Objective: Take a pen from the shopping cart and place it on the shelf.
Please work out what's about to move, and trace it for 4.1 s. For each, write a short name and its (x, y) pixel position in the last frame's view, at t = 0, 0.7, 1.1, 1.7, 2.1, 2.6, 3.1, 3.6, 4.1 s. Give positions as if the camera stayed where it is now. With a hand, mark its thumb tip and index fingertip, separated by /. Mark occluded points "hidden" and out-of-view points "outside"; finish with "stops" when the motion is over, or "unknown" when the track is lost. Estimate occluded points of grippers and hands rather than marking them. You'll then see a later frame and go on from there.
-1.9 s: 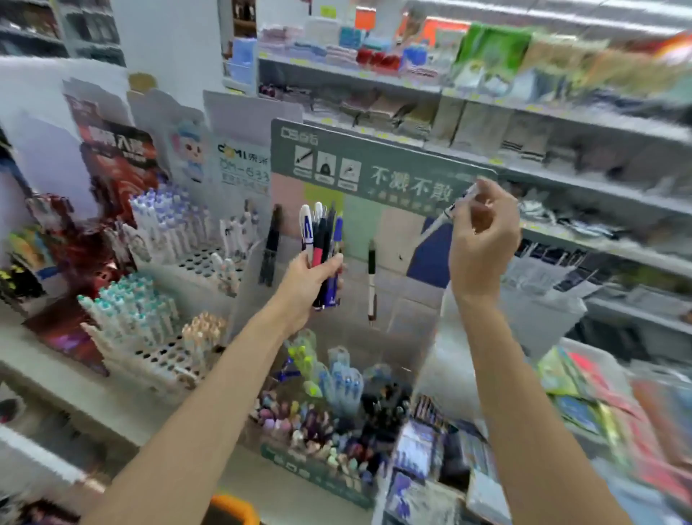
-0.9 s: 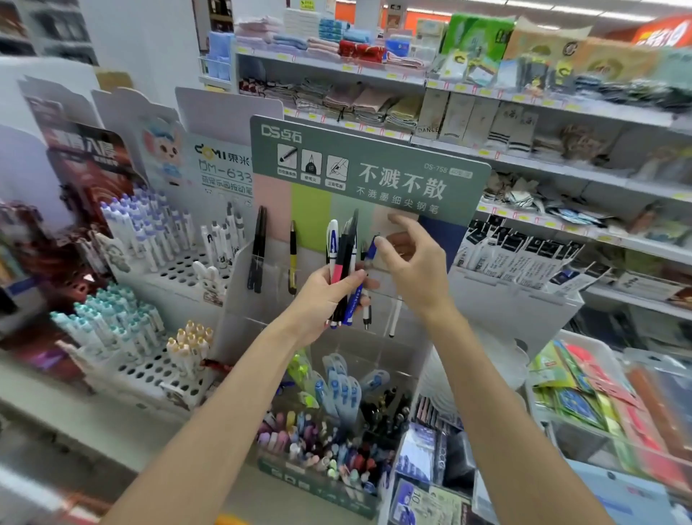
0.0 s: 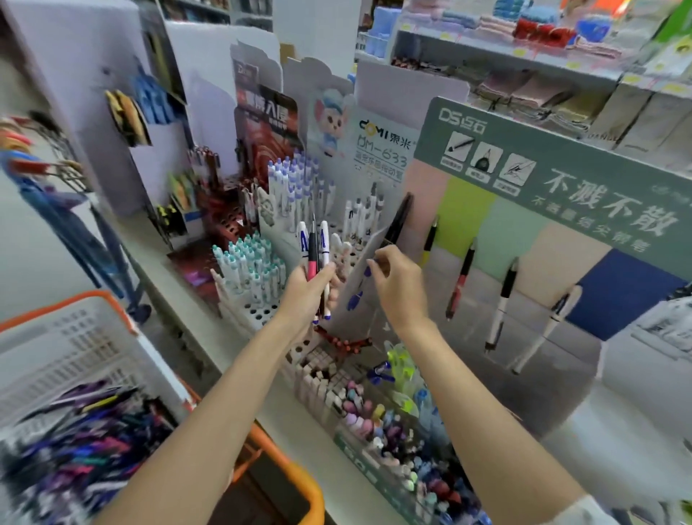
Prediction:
bunch of assorted pens: (316, 265) (367, 252) (462, 234) (503, 267) (496, 267) (451, 240) (421, 240) (438, 246) (393, 224)
blue capped pen: (361, 286) (377, 289) (388, 291) stops
white pen with blue clip: (324, 254) (393, 247) (619, 251) (575, 344) (587, 323) stops
pink and black pen: hidden hidden hidden hidden (541, 301) (566, 267) (498, 283) (496, 296) (496, 296)
black pen: hidden hidden hidden hidden (548, 265) (486, 243) (452, 237) (475, 240) (464, 215)
white pen with blue clip: hidden (358, 235) (467, 225) (513, 250) (506, 248) (454, 227) (427, 227) (448, 238) (401, 218)
pink and black pen: hidden hidden hidden hidden hidden (446, 243) (413, 236) (430, 245) (387, 226)
left hand: (333, 265)/(332, 277) (389, 258)/(389, 260) (482, 243)/(480, 263) (527, 276)/(523, 283) (516, 278)/(524, 281) (468, 252)/(474, 257) (435, 250)/(447, 251) (457, 254)/(470, 256) (407, 229)/(416, 243)
right hand: (372, 261)/(375, 262) (400, 226)/(412, 205) (648, 227)/(675, 210) (583, 314)/(596, 294) (608, 288)/(616, 267) (559, 227)/(572, 214) (494, 253)/(498, 246) (504, 224)/(506, 203) (485, 185)/(499, 168)

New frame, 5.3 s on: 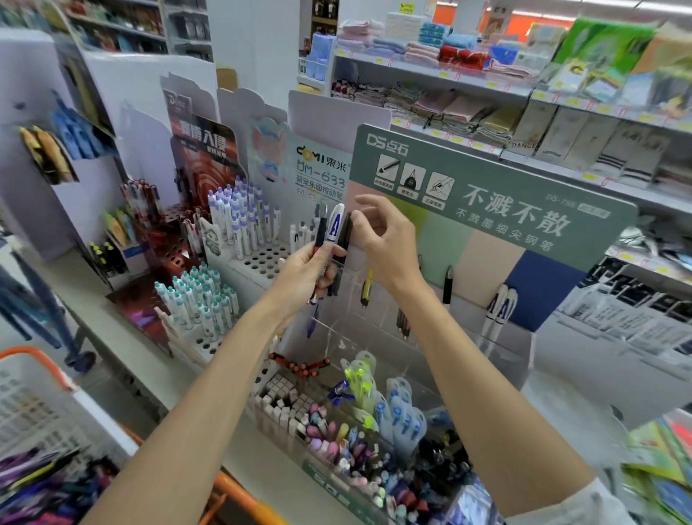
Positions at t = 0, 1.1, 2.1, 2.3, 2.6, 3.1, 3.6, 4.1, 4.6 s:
white pen with blue clip: (332, 233) (525, 323) (493, 368) (493, 368) (493, 368) (493, 368) hidden hidden hidden
pink and black pen: (319, 240) (436, 287) (448, 247) (431, 265) (412, 293) (417, 303) hidden hidden hidden
left hand: (330, 244)/(343, 257) (433, 276)/(469, 291) (366, 247)/(387, 245) (344, 249)/(368, 254) (333, 255)/(353, 260) (265, 277)/(268, 282) outside/(3, 472) outside outside
right hand: (356, 215)/(355, 203) (531, 293)/(541, 276) (489, 210)/(497, 197) (449, 227)/(452, 217) (418, 262)/(417, 256) (340, 264)/(337, 257) (110, 437)/(106, 433) (114, 476)/(96, 453) (111, 472)/(99, 465)

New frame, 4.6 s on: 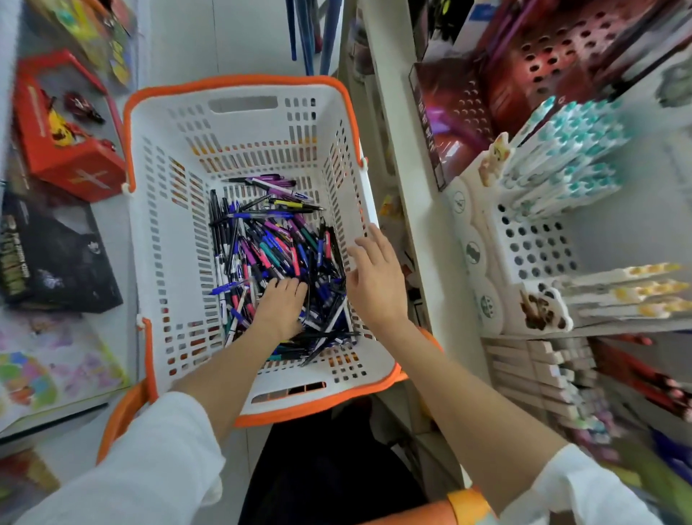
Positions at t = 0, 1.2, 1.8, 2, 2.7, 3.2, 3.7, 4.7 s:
bunch of blue, white and black pens: hidden (264, 265) (252, 195) (250, 181) (245, 224) (205, 238) (232, 210) (256, 226)
left hand: (302, 324)/(301, 283) (269, 287)/(263, 292) (277, 205)/(278, 207) (284, 197)/(290, 212) (288, 236)/(296, 217) (236, 221)/(245, 216) (262, 184)/(278, 179) (289, 252)/(306, 232)
right hand: (360, 269)/(352, 253) (361, 269)/(352, 268) (324, 232)/(278, 233) (311, 218)/(268, 217) (277, 193)/(278, 173) (343, 106)/(357, 100) (283, 234)/(280, 224) (285, 178)/(275, 151)

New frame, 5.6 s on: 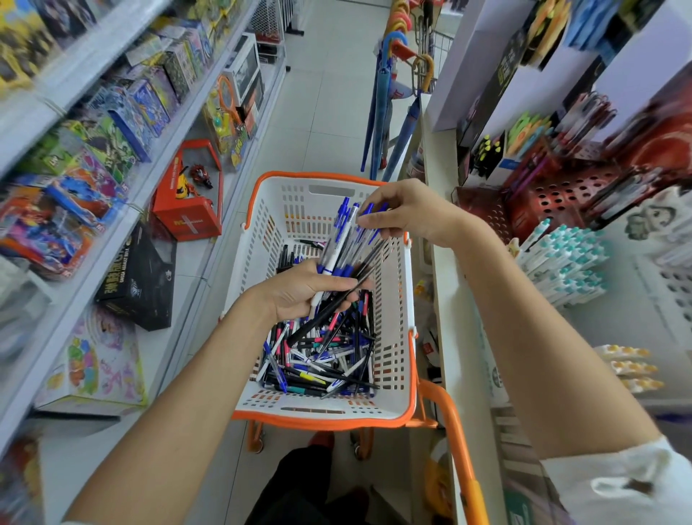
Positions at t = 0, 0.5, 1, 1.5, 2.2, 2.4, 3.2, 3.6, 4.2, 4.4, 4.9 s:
bunch of blue, white and black pens: (335, 260) (300, 245) (300, 235) (342, 230) (350, 238) (333, 240) (334, 250) (326, 247) (356, 261) (341, 261) (329, 234)
left hand: (355, 286)/(365, 280) (317, 238)/(322, 233) (318, 230)/(322, 224) (359, 231)/(365, 224) (373, 251)/(373, 244) (350, 232)/(358, 225) (350, 246)/(354, 241) (338, 229)/(346, 227) (373, 268)/(369, 255) (352, 252)/(361, 250) (345, 223)/(346, 211)
right hand: (361, 225)/(364, 222) (361, 217)/(366, 213) (347, 260)/(343, 257) (390, 239)/(361, 241) (398, 186)/(401, 182) (422, 178)/(422, 158) (395, 167)/(408, 172) (348, 241)/(347, 242) (382, 186)/(387, 204) (409, 177)/(412, 186) (362, 258)/(357, 253)

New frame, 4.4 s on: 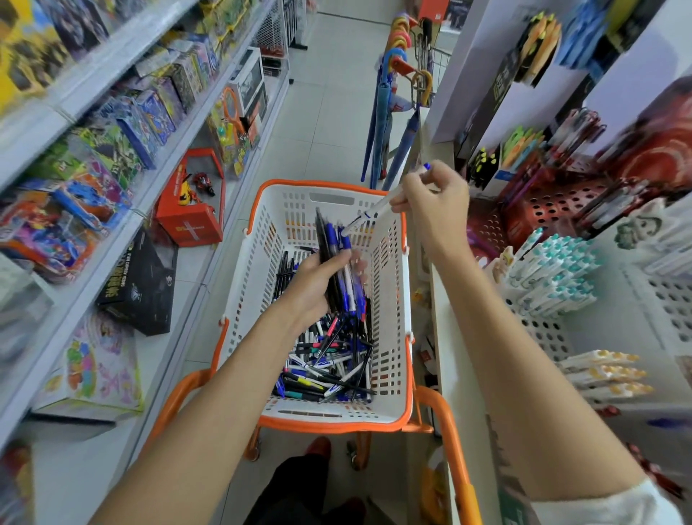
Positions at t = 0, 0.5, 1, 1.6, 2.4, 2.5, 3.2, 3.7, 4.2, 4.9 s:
bunch of blue, white and black pens: (341, 265) (329, 239) (375, 228) (573, 309) outside outside outside outside outside outside
white pen with blue clip: hidden hidden (390, 212) (641, 298) hidden hidden outside outside hidden hidden
white pen with blue clip: hidden hidden hidden (593, 295) outside outside outside outside outside outside
left hand: (351, 257)/(360, 255) (344, 228)/(346, 218) (393, 241)/(393, 222) (620, 322)/(616, 315) outside outside outside outside outside outside
right hand: (406, 186)/(409, 194) (360, 263)/(356, 258) (413, 233)/(383, 232) (655, 277)/(690, 243) unknown

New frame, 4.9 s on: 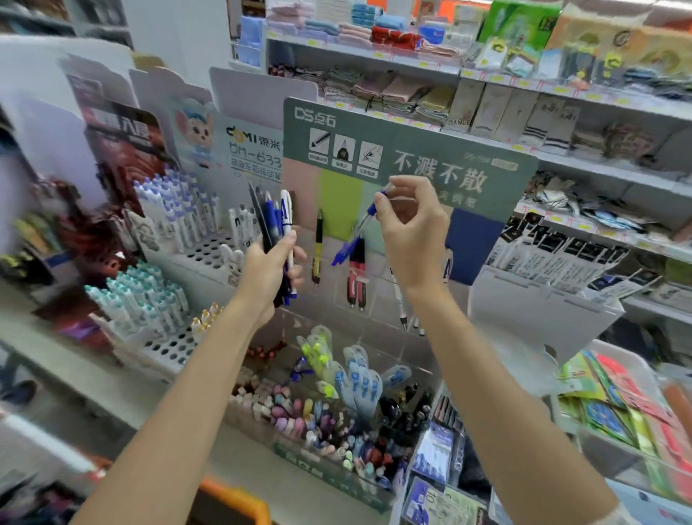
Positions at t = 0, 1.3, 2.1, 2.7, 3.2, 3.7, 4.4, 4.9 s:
bunch of blue, white and black pens: (275, 240) (292, 273) (373, 271) (316, 266) (216, 272) (231, 276) (244, 247) (236, 255)
blue capped pen: (360, 227) hidden (272, 300) stops
white pen with blue clip: (288, 236) (305, 274) (441, 291) (454, 305) stops
blue capped pen: hidden hidden (389, 273) (333, 282) (275, 301) stops
black pen: hidden hidden hidden hidden hidden (243, 279) (309, 197) (282, 232)
left hand: (294, 234)/(299, 234) (308, 269)/(313, 276) (393, 268)/(396, 273) (337, 265)/(340, 262) (229, 267)/(244, 273) (243, 264)/(260, 271) (250, 246)/(270, 254) (249, 255)/(262, 260)
right hand: (381, 198)/(389, 188) (304, 244)/(312, 223) (444, 271)/(457, 254) (346, 238)/(354, 219) (282, 256)/(285, 253) (282, 253)/(277, 240) (327, 168)/(338, 150) (286, 210)/(289, 202)

